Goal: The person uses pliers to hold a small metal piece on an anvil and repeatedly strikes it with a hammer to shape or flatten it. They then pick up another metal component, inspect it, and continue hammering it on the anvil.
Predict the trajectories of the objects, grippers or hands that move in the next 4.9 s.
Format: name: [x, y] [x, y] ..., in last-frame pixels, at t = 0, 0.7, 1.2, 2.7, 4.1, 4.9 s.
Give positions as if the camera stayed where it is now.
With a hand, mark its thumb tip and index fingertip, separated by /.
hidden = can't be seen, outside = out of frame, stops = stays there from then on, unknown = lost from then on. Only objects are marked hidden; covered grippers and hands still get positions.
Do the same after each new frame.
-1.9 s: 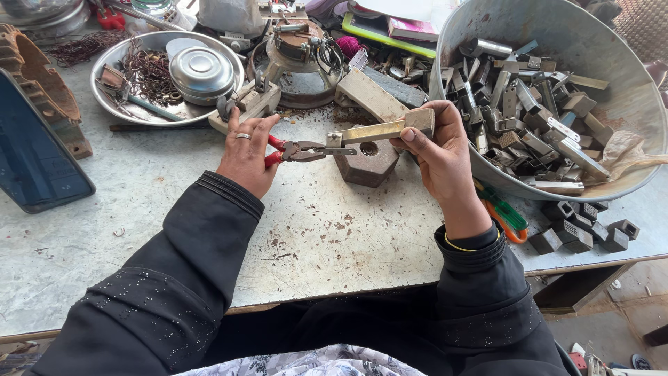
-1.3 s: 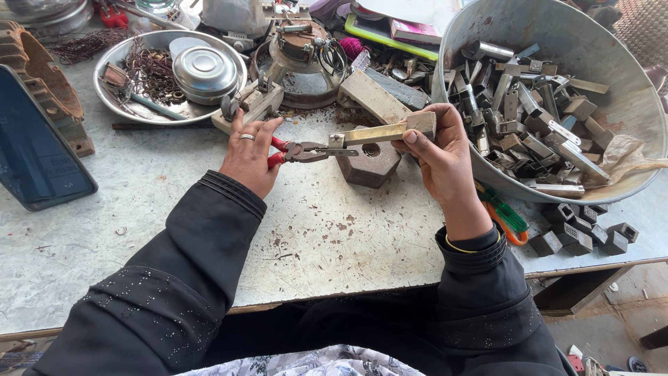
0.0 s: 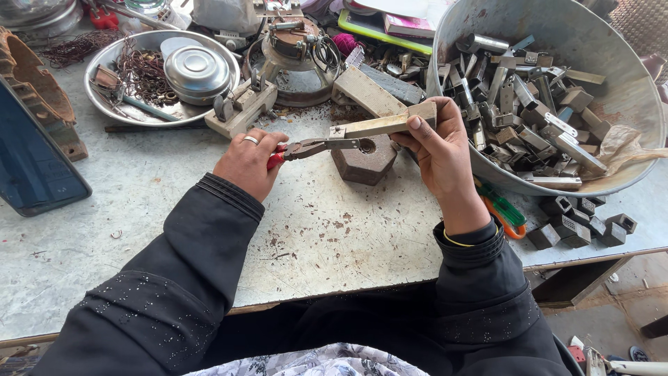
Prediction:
red-handled pliers: [291, 151] [292, 154] [293, 155] [274, 126] [295, 145] [296, 181]
metal bar with block end and small plate: [383, 124] [381, 126] [380, 127] [341, 100] [345, 9] [331, 139]
left hand: [281, 161]/[284, 137] [278, 164]/[281, 130] [281, 166]/[285, 134] [275, 138]/[265, 121] [290, 156]/[287, 132] [278, 139]/[272, 124]
right hand: [416, 118]/[424, 104] [414, 117]/[420, 106] [416, 110]/[420, 98] [356, 125]/[362, 93] [373, 20]/[366, 13] [370, 128]/[354, 138]

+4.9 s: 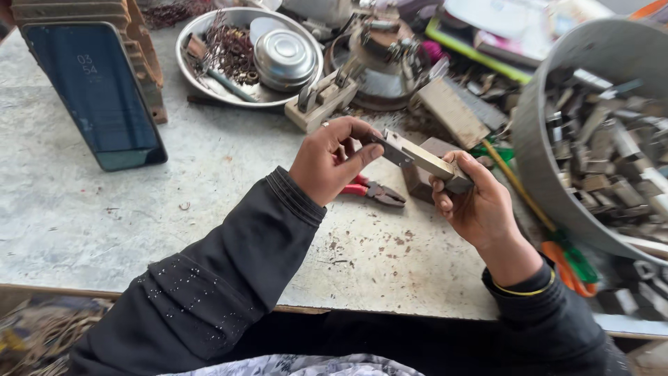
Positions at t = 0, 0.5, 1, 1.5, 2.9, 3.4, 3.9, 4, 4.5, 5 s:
red-handled pliers: [368, 189] [368, 189] [368, 189] [368, 189] [368, 189] [363, 196] [343, 193] [348, 193] [358, 145] [364, 141]
metal bar with block end and small plate: [423, 159] [403, 174] [404, 180] [406, 178] [409, 171] [428, 165] [446, 149] [450, 148] [463, 138] [445, 139]
left hand: [380, 153]/[375, 137] [367, 139]/[369, 140] [369, 142]/[372, 141] [366, 140]/[372, 139] [362, 152]/[368, 135] [355, 179]/[359, 162] [335, 204]/[334, 186] [341, 199]/[335, 185] [356, 158]/[341, 154] [360, 155]/[357, 157]
right hand: [468, 155]/[448, 162] [426, 193]/[415, 187] [434, 189]/[419, 193] [433, 190]/[420, 192] [419, 212]/[433, 178] [439, 197]/[449, 163] [450, 182]/[462, 147] [454, 178]/[463, 145] [484, 165]/[482, 144] [478, 164]/[470, 149]

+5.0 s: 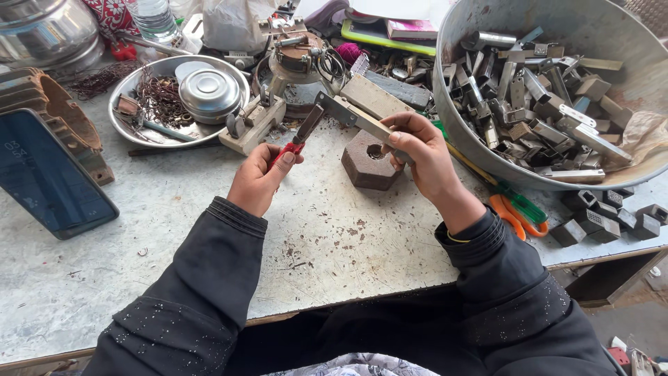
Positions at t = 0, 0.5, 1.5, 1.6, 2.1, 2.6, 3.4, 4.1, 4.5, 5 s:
red-handled pliers: [297, 141] [297, 138] [295, 147] [294, 147] [290, 152] [279, 137] [285, 139] [291, 146] [293, 148] [296, 148]
metal bar with block end and small plate: [361, 120] [352, 124] [350, 138] [350, 138] [349, 144] [334, 126] [341, 131] [344, 136] [348, 137] [352, 138]
dark iron hammer: [449, 174] [449, 174] [449, 174] [449, 174] [449, 174] [447, 175] [444, 177] [423, 182] [421, 159] [462, 146]
left hand: [290, 153]/[292, 156] [287, 150]/[290, 155] [309, 165]/[296, 160] [310, 167]/[296, 165] [303, 165]/[295, 164] [286, 152]/[280, 147] [290, 158]/[276, 150] [286, 159]/[278, 148] stops
right hand: [393, 135]/[385, 124] [377, 146]/[373, 127] [372, 154]/[363, 136] [372, 154]/[363, 137] [368, 162]/[362, 137] [390, 138]/[401, 100] [450, 188]/[458, 171] [427, 210]/[435, 172] [415, 192]/[415, 154] [446, 177]/[437, 165]

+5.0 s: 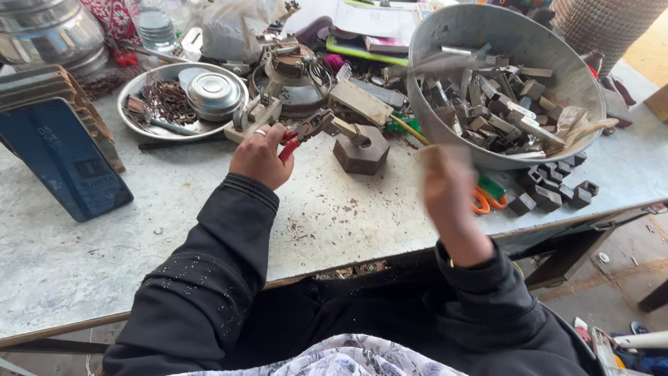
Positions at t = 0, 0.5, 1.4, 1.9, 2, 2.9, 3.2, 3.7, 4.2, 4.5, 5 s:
red-handled pliers: [296, 137] [301, 139] [314, 161] [328, 186] [328, 186] [330, 180] [318, 159] [297, 144] stops
metal bar with block end and small plate: [344, 127] [351, 132] [355, 148] [362, 160] [361, 164] [364, 153] [365, 138] [342, 131] stops
dark iron hammer: [436, 123] [447, 126] [547, 109] [488, 124] [397, 164] [429, 151] [419, 159] [417, 165] [417, 161] [419, 162] [398, 151]
left hand: [289, 150]/[282, 134] [295, 151]/[289, 137] [294, 161]/[295, 150] [311, 169]/[312, 167] [309, 171]/[313, 168] [321, 177]/[315, 167] [316, 167]/[311, 156] [308, 152]/[304, 171] [311, 157]/[303, 173] [308, 154]/[303, 172] [302, 150]/[301, 174]
right hand: [425, 149]/[418, 137] [417, 163]/[424, 124] [467, 150]/[478, 140] [461, 155]/[479, 128] [408, 178]/[400, 150] [426, 174]/[436, 139] [426, 187]/[428, 153] [424, 191]/[428, 156] [425, 190]/[428, 157] [423, 185]/[426, 153] [408, 178]/[407, 146]

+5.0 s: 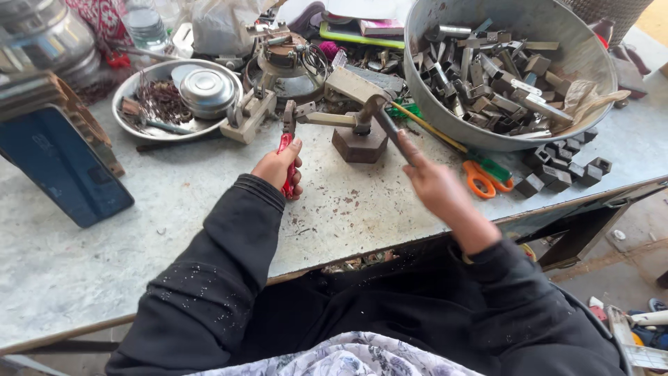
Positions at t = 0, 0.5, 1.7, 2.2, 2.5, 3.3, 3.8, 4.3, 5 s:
red-handled pliers: [288, 136] [286, 132] [302, 132] [323, 170] [327, 177] [327, 176] [330, 164] [305, 139] [308, 138]
metal bar with block end and small plate: [333, 119] [331, 116] [349, 121] [358, 145] [358, 149] [363, 148] [363, 139] [350, 122] [351, 121]
dark iron hammer: [396, 137] [397, 132] [410, 142] [429, 130] [484, 119] [399, 129] [426, 152] [432, 133] [431, 123]
left hand: [297, 141]/[297, 166] [297, 140]/[296, 163] [306, 153]/[288, 141] [304, 155]/[308, 150] [310, 159]/[311, 156] [315, 161]/[312, 156] [325, 170]/[309, 157] [314, 149]/[291, 160] [315, 151]/[298, 158]
right hand: [407, 164]/[405, 130] [403, 167]/[401, 128] [409, 169]/[414, 138] [432, 167]/[442, 130] [457, 151]/[455, 134] [413, 162]/[411, 122] [438, 184]/[437, 152] [443, 175]/[448, 140] [419, 169]/[418, 151]

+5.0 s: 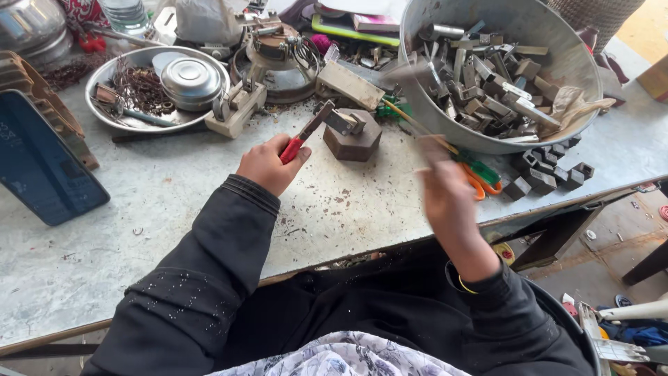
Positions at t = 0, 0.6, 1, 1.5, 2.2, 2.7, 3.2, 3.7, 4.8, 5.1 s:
red-handled pliers: [302, 137] [301, 135] [302, 137] [264, 123] [289, 125] [295, 125] [293, 127] [295, 133] [300, 139] [304, 138]
metal bar with block end and small plate: [345, 121] [346, 118] [346, 119] [311, 103] [333, 110] [334, 111] [335, 114] [338, 116] [340, 119] [344, 118]
dark iron hammer: [426, 125] [397, 130] [400, 137] [401, 141] [402, 139] [400, 140] [401, 140] [404, 142] [408, 129] [388, 135]
left hand: [308, 151]/[290, 157] [308, 148]/[290, 155] [309, 151]/[289, 161] [279, 133]/[276, 152] [301, 139]/[290, 141] [308, 140]/[295, 141] [305, 142]/[291, 146] [309, 144]/[292, 155] [312, 148]/[296, 155] [312, 150]/[293, 154]
right hand: [414, 170]/[413, 152] [409, 173]/[408, 144] [416, 170]/[408, 139] [416, 175]/[410, 145] [416, 175]/[410, 145] [414, 175]/[409, 145] [416, 175]/[410, 145] [413, 177]/[413, 146] [417, 163]/[421, 121] [399, 164]/[397, 129]

